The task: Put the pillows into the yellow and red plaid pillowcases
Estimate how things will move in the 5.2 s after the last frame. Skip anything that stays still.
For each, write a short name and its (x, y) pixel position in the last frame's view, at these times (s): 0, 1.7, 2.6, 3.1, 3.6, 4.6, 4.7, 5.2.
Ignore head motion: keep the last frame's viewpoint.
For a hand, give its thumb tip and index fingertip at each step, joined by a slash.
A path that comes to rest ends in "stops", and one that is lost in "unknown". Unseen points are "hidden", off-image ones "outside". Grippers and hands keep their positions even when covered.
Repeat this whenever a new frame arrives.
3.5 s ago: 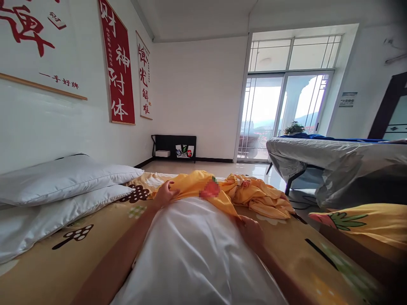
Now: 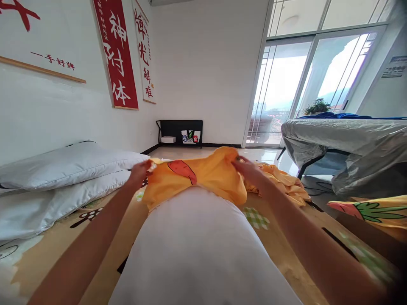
white pillow: (200, 250) (208, 194) (206, 203) (207, 201) (202, 203) (203, 202) (202, 204) (207, 204)
yellow pillowcase with carrot print: (196, 175) (207, 166) (207, 166) (207, 166) (207, 166) (199, 171) (203, 172) (204, 173)
left hand: (153, 161)/(153, 160) (188, 190)/(185, 178) (207, 199)/(202, 204) (206, 193)/(207, 197) (204, 196)/(205, 194) (179, 185)/(183, 182) (180, 183)/(181, 181) (189, 188)/(188, 187)

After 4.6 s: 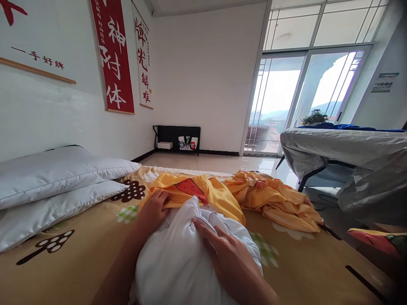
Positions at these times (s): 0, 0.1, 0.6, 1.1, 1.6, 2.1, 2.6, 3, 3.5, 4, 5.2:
white pillow: (191, 258) (189, 260) (193, 265) (190, 266) (189, 265) (187, 264) (187, 265) (187, 263) (187, 262) (186, 261) (199, 258)
yellow pillowcase with carrot print: (191, 191) (195, 192) (197, 197) (195, 197) (194, 196) (194, 196) (193, 196) (194, 195) (194, 195) (192, 195) (182, 191)
left hand: (166, 206)/(171, 201) (167, 203)/(169, 200) (177, 214)/(176, 212) (178, 210)/(173, 207) (174, 208)/(172, 208) (177, 217)/(174, 212) (173, 210)/(173, 214) (165, 207)/(170, 202) (176, 208)/(168, 219) (110, 185)/(99, 179) (179, 224)/(182, 220)
right hand: (209, 244)/(190, 221) (201, 251)/(182, 228) (195, 248)/(178, 230) (194, 258)/(176, 237) (193, 255)/(175, 236) (192, 255)/(176, 234) (192, 252)/(176, 235) (192, 252)/(177, 234) (192, 253)/(177, 233) (193, 253)/(177, 235) (226, 213)/(219, 211)

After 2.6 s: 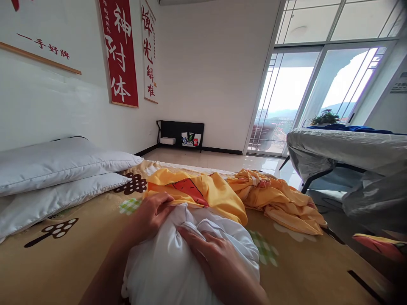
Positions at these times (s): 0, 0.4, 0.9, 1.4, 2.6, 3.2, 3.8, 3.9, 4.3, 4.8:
white pillow: (188, 258) (188, 257) (188, 256) (187, 255) (200, 252) (214, 251) (216, 238) (219, 229) (229, 244) (220, 243)
yellow pillowcase with carrot print: (196, 191) (197, 191) (197, 190) (195, 191) (185, 186) (195, 187) (183, 184) (182, 180) (193, 190) (190, 190)
left hand: (176, 205)/(175, 208) (168, 201)/(172, 196) (178, 202)/(170, 213) (114, 177)/(103, 171) (181, 218)/(184, 215) (176, 211)/(183, 207) (174, 206)/(173, 207) (176, 209)/(177, 208) (191, 217)/(194, 220) (186, 223)/(194, 225)
right hand: (193, 247)/(178, 229) (193, 247)/(178, 228) (194, 248)/(178, 227) (194, 248)/(178, 229) (229, 211)/(221, 208) (247, 228)/(245, 214) (179, 237)/(177, 218) (184, 223)/(181, 209) (207, 235)/(203, 226) (231, 254)/(248, 236)

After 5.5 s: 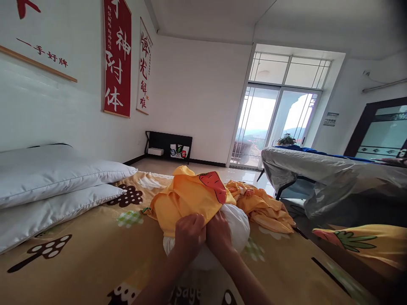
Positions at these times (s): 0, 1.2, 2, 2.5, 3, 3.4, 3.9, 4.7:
white pillow: (213, 233) (203, 258) (194, 301) outside (178, 278) (175, 267) (185, 245) (190, 239)
yellow pillowcase with carrot print: (191, 197) (189, 205) (177, 220) (174, 213) (176, 204) (179, 206) (176, 203) (183, 208)
left hand: (197, 217)/(200, 228) (176, 235)/(187, 226) (182, 246)/(184, 246) (151, 252)/(163, 241) (155, 244)/(160, 249) (140, 245)/(150, 236) (155, 244)/(158, 251) (182, 257)/(179, 286)
right hand: (203, 219)/(199, 214) (185, 272)/(182, 264) outside outside (184, 271)/(169, 251) (155, 285)/(151, 283) (152, 219)/(147, 214) (160, 226)/(156, 215)

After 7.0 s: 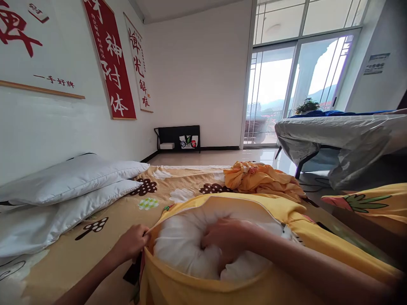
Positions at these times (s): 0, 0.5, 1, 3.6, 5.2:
white pillow: (200, 244) (214, 238) (204, 192) hidden (197, 208)
yellow pillowcase with carrot print: (223, 267) (235, 282) (238, 250) hidden (221, 254)
left hand: (155, 232)/(147, 242) (165, 230)/(157, 235) (146, 177)/(138, 185) unknown
right hand: (217, 264)/(201, 253) (260, 228)/(262, 226) (274, 198)/(295, 203) unknown

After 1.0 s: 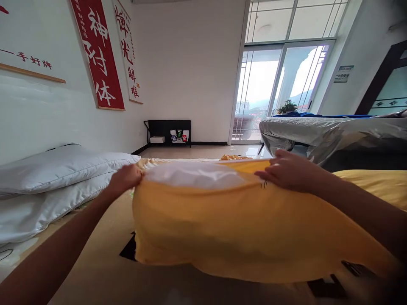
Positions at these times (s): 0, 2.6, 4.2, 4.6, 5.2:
white pillow: (194, 176) hidden (187, 192) (187, 192) (185, 185)
yellow pillowcase with carrot print: (219, 220) hidden (207, 230) (204, 233) (202, 220)

